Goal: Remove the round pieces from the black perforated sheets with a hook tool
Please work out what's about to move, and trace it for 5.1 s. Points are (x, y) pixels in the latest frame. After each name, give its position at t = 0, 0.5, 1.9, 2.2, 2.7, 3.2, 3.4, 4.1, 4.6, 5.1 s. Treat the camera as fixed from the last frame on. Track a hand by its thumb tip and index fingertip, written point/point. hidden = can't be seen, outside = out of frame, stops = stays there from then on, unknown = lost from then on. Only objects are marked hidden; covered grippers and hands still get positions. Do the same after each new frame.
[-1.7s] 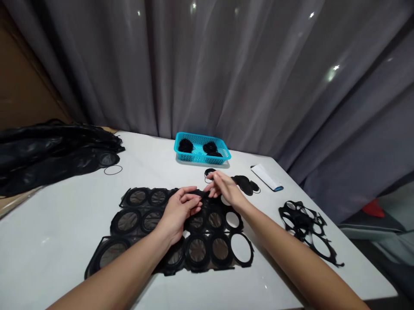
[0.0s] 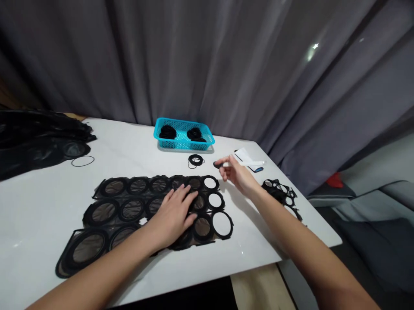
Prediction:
white hook tool: (245, 164) (238, 189) (209, 174) (205, 192) (218, 187) (217, 196) (216, 196) (235, 177) (227, 222) (225, 225)
left hand: (194, 211)/(199, 196) (197, 233)/(206, 209) (185, 227)/(199, 203) (185, 229)/(200, 205) (182, 239)/(199, 214) (186, 241)/(200, 216) (186, 240)/(200, 216) (186, 241)/(202, 218) (184, 275)/(202, 243) (184, 274)/(204, 243)
right hand: (228, 154)/(219, 165) (218, 190)/(222, 194) (195, 183)/(198, 183) (194, 185)/(196, 189) (204, 189)/(207, 193) (200, 204)/(207, 206) (200, 204)/(207, 206) (221, 179)/(223, 186) (207, 230)/(214, 235) (206, 233)/(214, 237)

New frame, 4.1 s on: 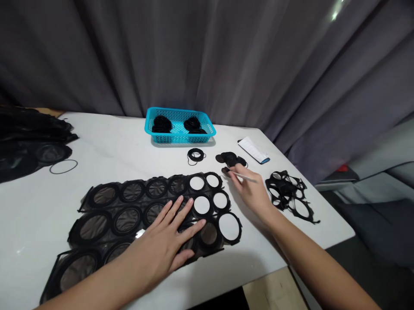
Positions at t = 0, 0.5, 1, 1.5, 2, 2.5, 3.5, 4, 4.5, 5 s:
white hook tool: (243, 176) (237, 230) (236, 233) (246, 206) (212, 239) (208, 245) (203, 197) (200, 202) (198, 216) (198, 169)
dark round cutout piece: hidden (182, 211) (182, 211) (182, 211) (182, 211) (182, 211) (182, 211) (179, 214) (179, 215) (182, 174)
left hand: (191, 251)/(207, 225) (191, 288)/(210, 254) (192, 288)/(212, 254) (192, 294)/(211, 258) (173, 309)/(184, 265) (171, 307)/(186, 267) (176, 274)/(180, 234) (172, 261)/(180, 229) (172, 260)/(180, 227) (174, 237)/(176, 208)
right hand: (227, 178)/(230, 186) (214, 240)/(223, 246) (214, 244)/(224, 249) (234, 205)/(230, 207) (187, 252)/(195, 260) (186, 260)/(194, 267) (188, 202)/(193, 208) (181, 217)/(191, 221) (179, 225)/(184, 229) (186, 174)/(190, 178)

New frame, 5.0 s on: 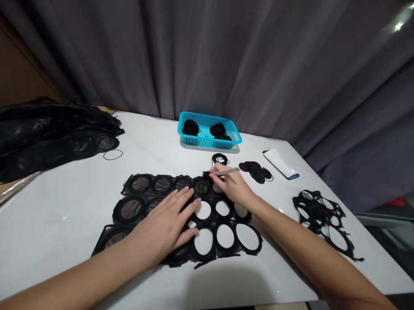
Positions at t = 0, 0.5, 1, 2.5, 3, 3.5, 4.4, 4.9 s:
white hook tool: (224, 171) (218, 178) (210, 203) (205, 175) (196, 177) (193, 194) (201, 205) (199, 210)
dark round cutout piece: (207, 174) (216, 175) stops
left hand: (196, 231)/(200, 204) (192, 219)/(199, 197) (192, 219)/(200, 196) (175, 221)/(181, 195) (174, 225)/(180, 198) (174, 225)/(180, 199) (169, 256)/(179, 226) (168, 255)/(179, 226)
right hand: (213, 174)/(216, 179) (202, 188)/(210, 190) (202, 190)/(200, 194) (187, 183)/(188, 187) (179, 189)/(183, 190) (179, 192)/(180, 195) (181, 216)/(190, 221) (178, 222)/(184, 226)

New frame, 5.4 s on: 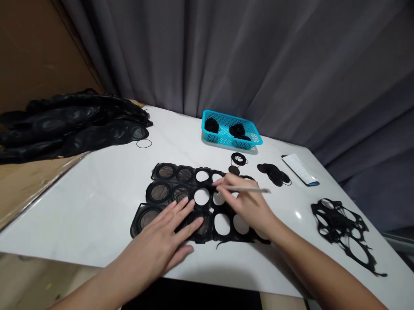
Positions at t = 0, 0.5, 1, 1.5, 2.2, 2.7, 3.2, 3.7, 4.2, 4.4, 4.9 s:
white hook tool: (243, 189) (230, 223) (223, 260) (208, 215) (201, 221) (203, 210) (172, 221) (170, 219) (180, 193) (183, 177) (175, 186)
black perforated sheet: (202, 204) (204, 205) (204, 205) (204, 206) (201, 209) (201, 208) (198, 211) (195, 211) (193, 211) (191, 210) (197, 207)
bunch of dark round cutouts: hidden (202, 229) (200, 229) (178, 213) (173, 228) (178, 203) (143, 227) (142, 227) (154, 194) (157, 180) (152, 194)
left hand: (191, 245)/(202, 221) (190, 273)/(203, 241) (186, 274)/(202, 242) (168, 274)/(178, 241) (161, 275)/(176, 246) (164, 275)/(175, 246) (139, 275)/(146, 247) (138, 273)/(147, 247) (137, 272)/(146, 249) (142, 248)/(148, 236) (154, 228)/(156, 209)
right hand: (221, 187)/(221, 192) (207, 234)/(217, 241) (210, 234)/(207, 237) (189, 215)/(189, 222) (179, 235)/(190, 241) (192, 206)/(189, 212) (151, 229)/(154, 236) (148, 235)/(155, 240) (165, 193)/(163, 199) (166, 179)/(169, 184) (157, 200)/(167, 201)

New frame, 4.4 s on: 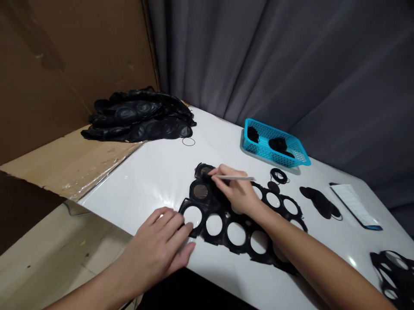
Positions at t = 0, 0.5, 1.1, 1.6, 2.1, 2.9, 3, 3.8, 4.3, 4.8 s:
white hook tool: (233, 178) (222, 185) (222, 196) (235, 156) (224, 165) (257, 149) (252, 165) (243, 173) (234, 189) (266, 158)
bunch of dark round cutouts: (206, 175) (199, 187) (199, 187) (214, 159) (204, 166) (235, 146) (228, 162) (222, 172) (220, 174) (239, 163)
left hand: (193, 236)/(196, 225) (198, 220)/(199, 202) (197, 218)/(200, 202) (204, 198)/(200, 193) (202, 191)/(203, 180) (202, 189)/(203, 179) (208, 189)/(208, 179) (212, 208)/(223, 192) (209, 212)/(228, 204) (206, 218)/(222, 205)
right hand: (215, 177)/(217, 181) (203, 194)/(213, 197) (203, 198)/(205, 202) (219, 157)/(219, 160) (208, 172)/(214, 174) (236, 151)/(236, 156) (234, 161)/(235, 166) (224, 178)/(228, 182) (225, 179)/(222, 183) (248, 158)/(249, 165)

